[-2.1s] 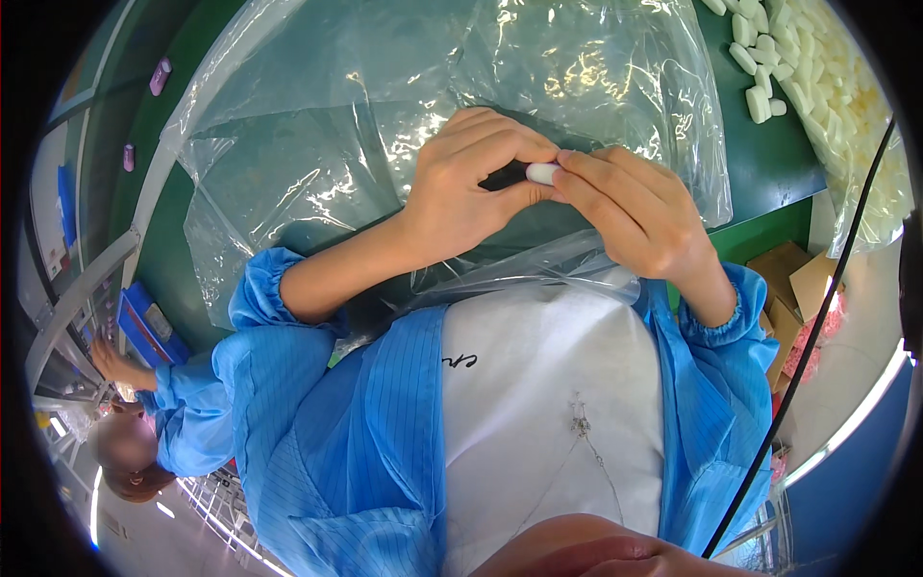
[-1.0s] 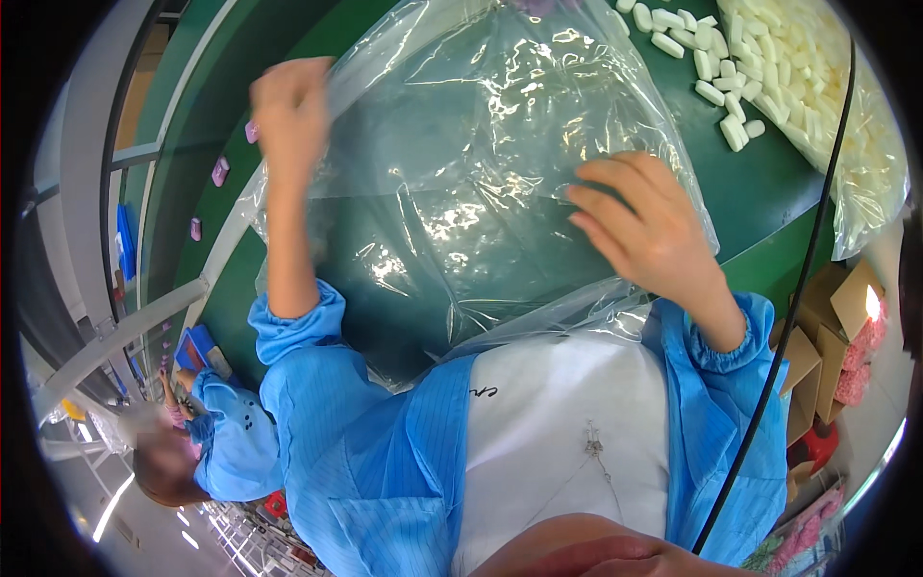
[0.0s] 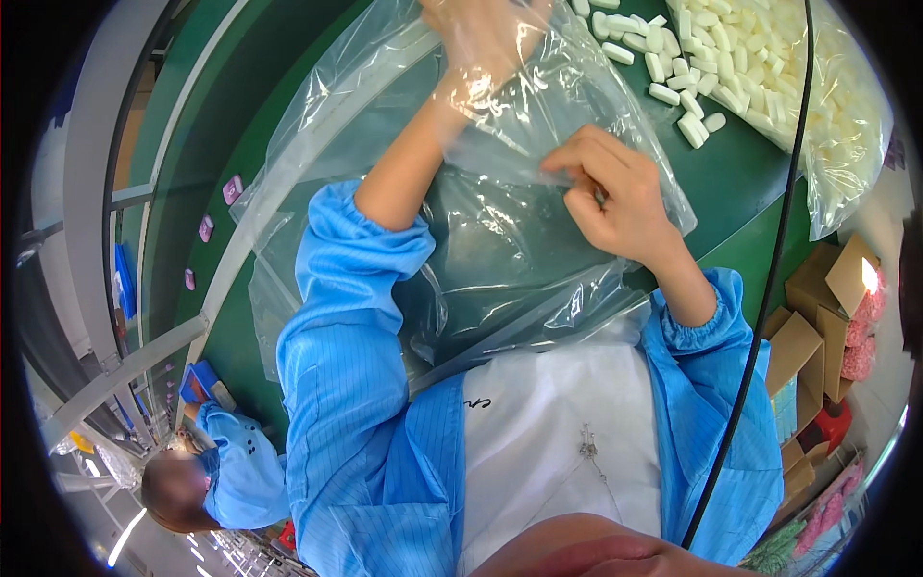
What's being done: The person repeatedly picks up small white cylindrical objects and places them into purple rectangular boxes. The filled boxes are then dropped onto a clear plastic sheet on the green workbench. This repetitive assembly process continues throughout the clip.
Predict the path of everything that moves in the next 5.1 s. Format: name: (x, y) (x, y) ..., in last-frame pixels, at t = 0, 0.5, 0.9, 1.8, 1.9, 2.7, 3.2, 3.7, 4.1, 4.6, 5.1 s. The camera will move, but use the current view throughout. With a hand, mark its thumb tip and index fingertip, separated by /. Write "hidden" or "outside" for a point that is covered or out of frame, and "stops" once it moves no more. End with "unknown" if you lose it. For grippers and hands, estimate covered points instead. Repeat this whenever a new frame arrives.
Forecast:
purple KDC box: hidden hidden hidden (505, 159) (496, 139) (500, 180) (499, 185) (501, 186) (504, 190) (247, 138) (260, 160)
purple KDC box: hidden hidden (517, 202) (517, 222) stops
purple KDC box: hidden hidden (481, 245) (477, 276) stops
white oblong insert: hidden hidden hidden (575, 179) (574, 181) (530, 173) (536, 171) (532, 171) (534, 171) (249, 127) hidden
white oblong insert: hidden hidden hidden hidden hidden hidden hidden hidden hidden (689, 129) (682, 149)
large clear plastic bag: (476, 188) (469, 199) (459, 228) stops
left hand: outside (523, 86)/(515, 53) (513, 227)/(513, 193) (510, 161)/(524, 123) (510, 141)/(513, 103) (531, 189)/(535, 160) (532, 186)/(533, 162) (532, 186)/(533, 161) (523, 182)/(527, 156) (240, 129)/(238, 112) (490, 211)/(473, 185)
right hand: (579, 183)/(556, 170) (584, 192)/(563, 189) (666, 112)/(662, 91) (587, 185)/(593, 177) (588, 191)/(589, 184) (555, 190)/(537, 169) (568, 187)/(550, 166) (566, 196)/(536, 171) (603, 172)/(584, 153) (690, 133)/(697, 125) (682, 154)/(689, 145)

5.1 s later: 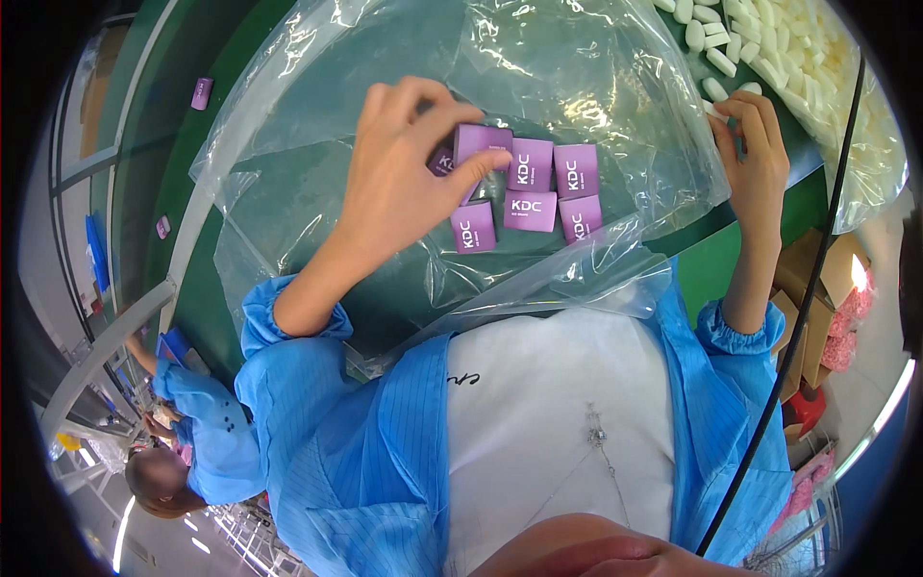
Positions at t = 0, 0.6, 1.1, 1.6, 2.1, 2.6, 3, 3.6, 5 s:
purple KDC box: (483, 146) (547, 107) (528, 114) (535, 122) (541, 121) (360, 14) (200, 88) (206, 99) (206, 99)
purple KDC box: (531, 164) (531, 164) (531, 164) (531, 164) (531, 164) (531, 164) (531, 164) (555, 180) (544, 136)
white oblong insert: (714, 111) (672, 93) (541, 113) (544, 117) (547, 118) (361, 8) (206, 79) hidden hidden
white oblong insert: hidden hidden (714, 92) (714, 92) (714, 92) (714, 92) (707, 87) (723, 106) (550, 131)
left hand: (489, 152)/(470, 120) (543, 122)/(545, 91) (546, 132)/(543, 100) (546, 133)/(543, 103) (541, 132)/(541, 103) (342, 29)/outside (186, 78)/(178, 66) (506, 215)/(551, 189) (545, 147)/(549, 118)
right hand: (712, 116)/(722, 108) (672, 113)/(682, 91) (567, 133)/(551, 113) (583, 140)/(569, 113) (587, 150)/(569, 119) (717, 111)/(722, 88) (708, 97)/(716, 90) (726, 123)/(734, 115) (586, 166)/(573, 128)

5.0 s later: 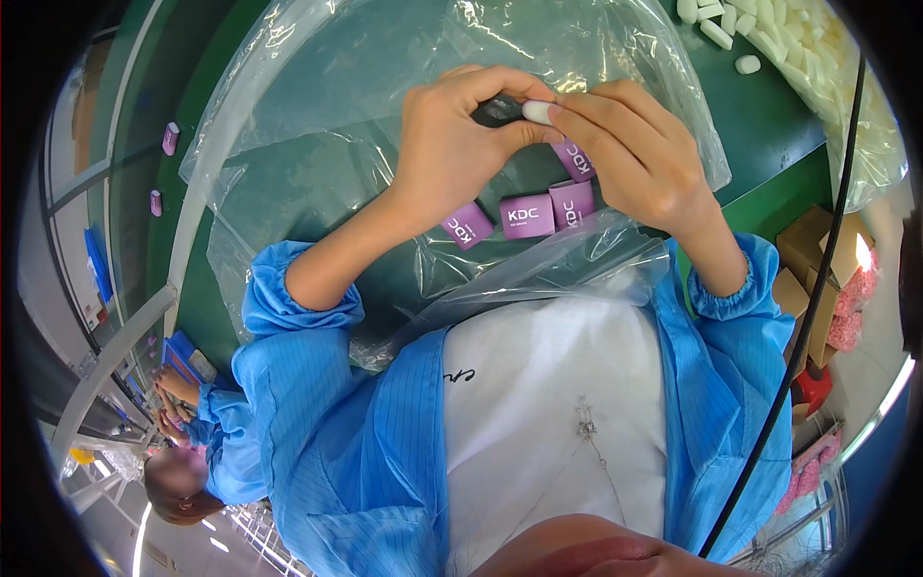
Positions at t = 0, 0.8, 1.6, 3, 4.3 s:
purple KDC box: (531, 117) (180, 96) (153, 222) stops
purple KDC box: (575, 159) (575, 159) (542, 147) (533, 134) (162, 174)
purple KDC box: (573, 205) (573, 205) (573, 205) (573, 205) (574, 127)
white oblong insert: (538, 111) (182, 85) hidden hidden hidden
white oblong insert: hidden hidden (639, 140) (536, 128) hidden
left hand: (535, 128)/(537, 97) (173, 83)/(171, 65) (538, 168)/(555, 132) (528, 139)/(534, 105) (562, 169)/(586, 116)
right hand: (578, 145)/(561, 107) (730, 52)/(748, 51) (645, 155)/(650, 134) (583, 162)/(567, 129) (716, 99)/(731, 87)

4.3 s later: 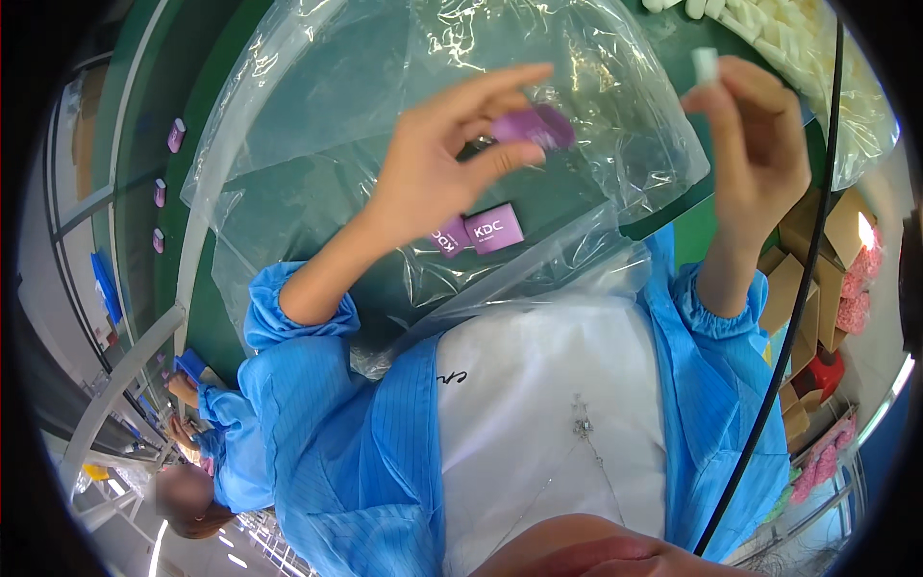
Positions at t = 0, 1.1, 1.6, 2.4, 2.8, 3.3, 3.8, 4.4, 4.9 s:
purple KDC box: (532, 130) (524, 134) (524, 130) (183, 115) (172, 150) stops
purple KDC box: (493, 228) (493, 228) (493, 228) (493, 228) (504, 226) (502, 143) (506, 149) (508, 156) (509, 159)
white oblong insert: (705, 66) (537, 128) (532, 126) (184, 108) hidden hidden hidden hidden hidden
white oblong insert: hidden hidden hidden hidden hidden (508, 168) (512, 153) (525, 153) (531, 154)
left hand: (536, 172)/(554, 117) (532, 142)/(542, 115) (527, 142)/(538, 113) (172, 100)/(157, 80) (508, 250)/(517, 201) (519, 162)/(528, 117) (524, 160)/(519, 138) (536, 165)/(524, 146) (538, 167)/(530, 145)
right hand: (686, 86)/(699, 72) (577, 152)/(555, 118) (570, 161)/(542, 123) (650, 3)/(662, 2) (643, 4)/outside (551, 156)/(535, 135) (546, 178)/(525, 144) (552, 174)/(536, 149) (562, 171)/(546, 144)

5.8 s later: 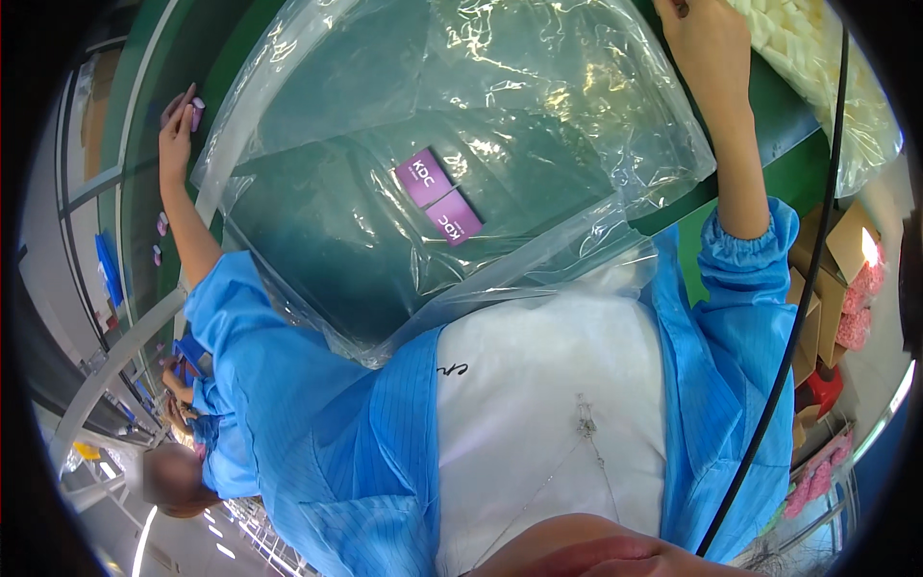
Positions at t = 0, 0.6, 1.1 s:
purple KDC box: (424, 177) (438, 193) (503, 134)
white oblong insert: hidden (705, 10) (516, 135)
left hand: (188, 107)/(187, 89) (428, 196)/(415, 168) (518, 154)/(511, 83)
right hand: outside (696, 35)/(703, 16) (544, 161)/(527, 137)

